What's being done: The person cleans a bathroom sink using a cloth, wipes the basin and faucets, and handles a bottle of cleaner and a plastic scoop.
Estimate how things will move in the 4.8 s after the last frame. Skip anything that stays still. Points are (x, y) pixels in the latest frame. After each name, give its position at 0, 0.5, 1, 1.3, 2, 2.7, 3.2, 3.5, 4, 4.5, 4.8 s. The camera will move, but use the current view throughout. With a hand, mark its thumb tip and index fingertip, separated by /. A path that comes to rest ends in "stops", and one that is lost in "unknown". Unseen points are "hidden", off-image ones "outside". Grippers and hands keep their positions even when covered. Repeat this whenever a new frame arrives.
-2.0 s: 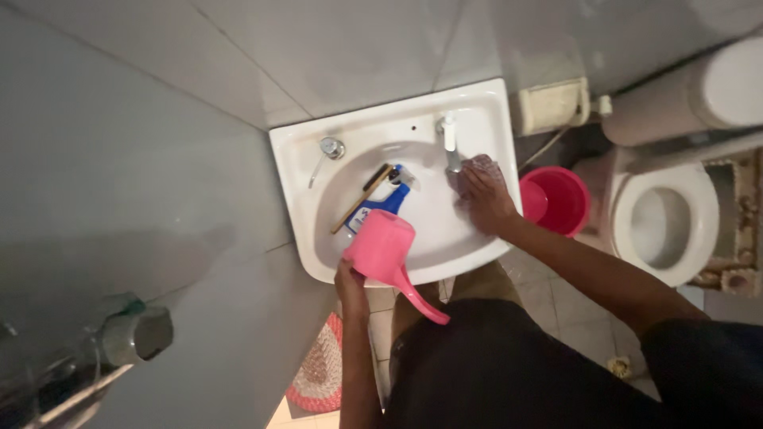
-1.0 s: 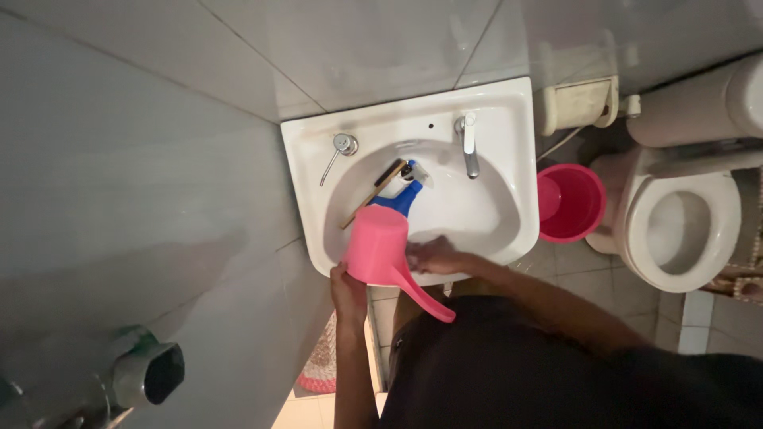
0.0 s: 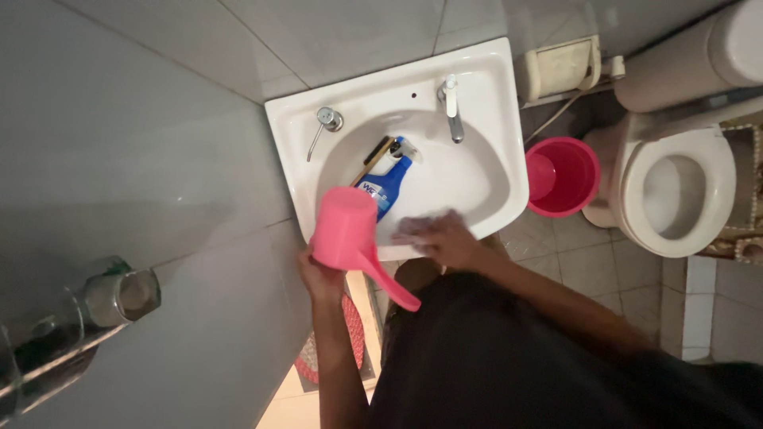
pink plastic scoop: (346, 229) (411, 166) (427, 166) (427, 168) (429, 200) (415, 146) stops
blue spray cleaner bottle: (381, 191) (381, 191) (381, 191) (387, 186) (373, 221) (385, 224) (411, 196) (422, 194) stops
wooden scrub brush: (371, 164) (371, 164) (371, 164) (371, 164) (371, 164) (371, 164) (371, 164) (371, 164) (378, 192) (397, 198) (405, 196)
striped cleaning cloth: (422, 229) (482, 213) (485, 215) (485, 214) (469, 226) (461, 217) stops
left hand: (310, 245)/(322, 229) (393, 193)/(401, 191) (406, 193)/(413, 197) (390, 215)/(368, 183) (381, 249)/(348, 210) (395, 256)/(358, 214) (428, 214)/(387, 192) (416, 195)/(387, 182) (368, 218)/(362, 219) (394, 229)/(386, 230) (412, 216)/(405, 214)
right hand: (416, 250)/(401, 238) (484, 244)/(470, 215) (481, 244)/(471, 212) (476, 239)/(471, 211) (458, 238)/(448, 221) (466, 232)/(459, 227) (463, 232)/(462, 226) (463, 230)/(461, 224) (461, 233)/(457, 223) (461, 232)/(459, 218) (466, 227)/(463, 229)

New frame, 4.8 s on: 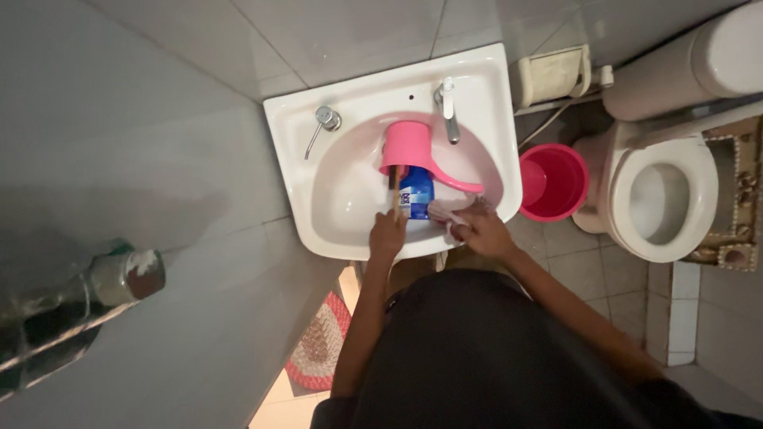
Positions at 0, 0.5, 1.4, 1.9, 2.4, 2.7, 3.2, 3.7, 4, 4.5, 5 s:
wooden scrub brush: (396, 195) (434, 193) (432, 187) stops
striped cleaning cloth: (453, 216) (485, 187) (345, 203) (374, 238) (349, 215) (356, 175) (358, 172) (349, 141) (341, 149) (352, 138) (311, 196)
left hand: (404, 216)/(397, 214) (436, 205)/(422, 195) (360, 216)/(346, 205) (402, 237)/(393, 238) (375, 223)/(360, 205) (380, 188)/(364, 160) (379, 186)/(367, 160) (356, 142)/(361, 137) (348, 169)/(343, 154) (347, 161)/(353, 135) (339, 218)/(330, 206)
right hand: (457, 227)/(453, 228) (501, 201)/(494, 205) (439, 243)/(434, 215) (477, 226)/(481, 209) (495, 209)/(531, 175) (495, 207)/(532, 171) (499, 207)/(536, 174) (492, 207)/(529, 172) stops

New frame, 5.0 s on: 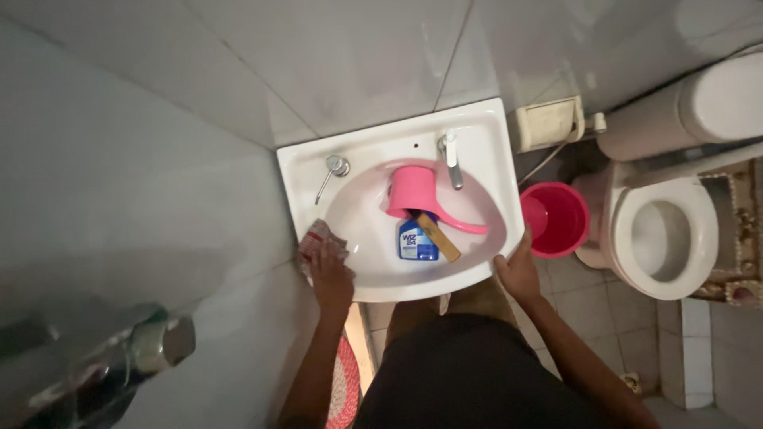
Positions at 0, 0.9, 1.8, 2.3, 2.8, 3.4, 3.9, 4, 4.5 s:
striped cleaning cloth: (320, 247) (353, 286) (338, 287) (312, 215) (309, 191) (343, 287) (316, 201) (310, 184) (301, 182)
left hand: (347, 268)/(338, 256) (391, 277)/(372, 283) (364, 280)/(334, 274) (333, 225)/(306, 202) (331, 205)/(305, 181) (352, 292)/(318, 290) (330, 206)/(299, 190) (323, 183)/(295, 165) (322, 187)/(292, 168)
right hand: (500, 258)/(530, 223) (501, 231)/(515, 207) (504, 229)/(515, 207) (503, 226)/(519, 201) (504, 226)/(521, 203) (504, 226)/(518, 203) (503, 224)/(519, 201) (506, 225)/(522, 207) (503, 226)/(520, 201)

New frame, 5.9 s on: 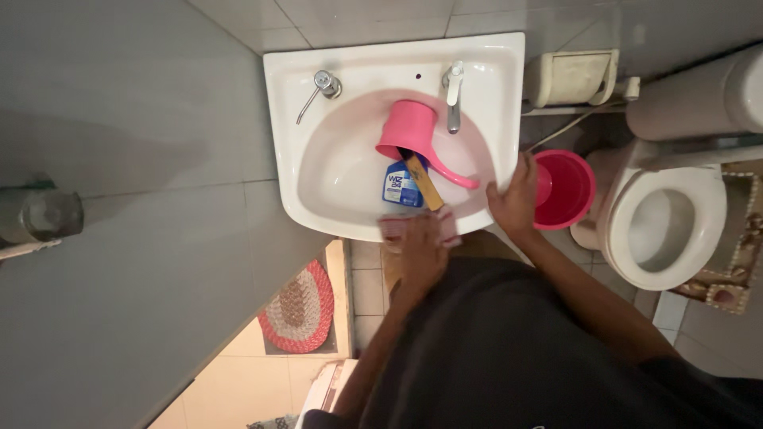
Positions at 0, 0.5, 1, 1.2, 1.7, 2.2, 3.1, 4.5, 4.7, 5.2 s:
striped cleaning cloth: (418, 230) (447, 222) (500, 155) (506, 95) (499, 161) (505, 85) (470, 215) (361, 235) (394, 229) (358, 213)
left hand: (442, 241)/(436, 214) (367, 223)/(337, 205) (384, 231)/(345, 205) (382, 231)/(345, 206) (385, 228)/(348, 207) (383, 230)/(347, 209) (347, 232)/(320, 205) (345, 235)/(317, 200) stops
right hand: (492, 182)/(521, 151) (403, 243)/(397, 218) (483, 173)/(481, 139) (487, 112)/(494, 75) (482, 186)/(496, 146) (485, 95)/(504, 56) (438, 243)/(439, 216) (328, 224)/(335, 225) (358, 229)/(379, 221) (335, 217)/(338, 208)

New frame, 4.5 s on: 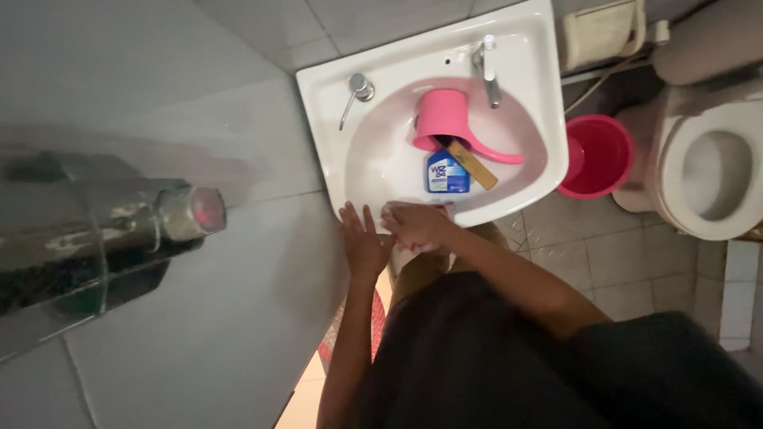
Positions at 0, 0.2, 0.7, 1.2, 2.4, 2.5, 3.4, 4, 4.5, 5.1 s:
striped cleaning cloth: (417, 226) (450, 214) (402, 212) (367, 182) (349, 189) (353, 188) (359, 209) (383, 207) (413, 213) (476, 197)
left hand: (395, 235)/(362, 206) (402, 235)/(361, 205) (397, 235)/(359, 203) (398, 236)/(361, 205) (390, 234)/(356, 203) (389, 234)/(359, 204) (356, 250)/(341, 217) (362, 258)/(344, 225) (367, 254)/(343, 228) (372, 252)/(344, 229)
right hand: (384, 221)/(389, 223) (415, 220)/(430, 211) (382, 219)/(380, 212) (366, 151)/(358, 159) (353, 175)/(344, 181) (351, 183)/(346, 184) (360, 231)/(355, 224) (375, 223)/(377, 217) (401, 222)/(409, 218) (464, 211)/(471, 191)

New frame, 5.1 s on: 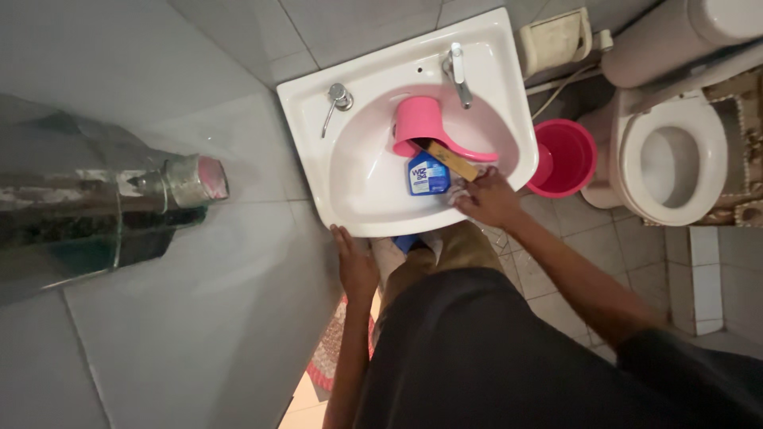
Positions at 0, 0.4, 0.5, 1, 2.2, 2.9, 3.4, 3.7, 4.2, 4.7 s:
wooden scrub brush: (451, 161) (451, 161) (451, 161) (443, 157) (410, 168) stops
striped cleaning cloth: (469, 191) (449, 206) (473, 196) (496, 172) (485, 164) (481, 150) (499, 164) (509, 107) (496, 52) (478, 44)
left hand: (369, 251)/(339, 229) (367, 243)/(341, 226) (367, 249)/(343, 227) (465, 189)/(459, 163) (442, 193)/(428, 187) (442, 196)/(432, 194) (441, 197)/(431, 195) stops
right hand: (458, 205)/(463, 186) (441, 218)/(444, 205) (461, 211)/(463, 196) (490, 192)/(491, 164) (486, 182)/(478, 171) (489, 163)/(470, 150) (507, 186)/(493, 179) (520, 143)/(508, 115) (499, 99)/(490, 68) (483, 74)/(474, 53)

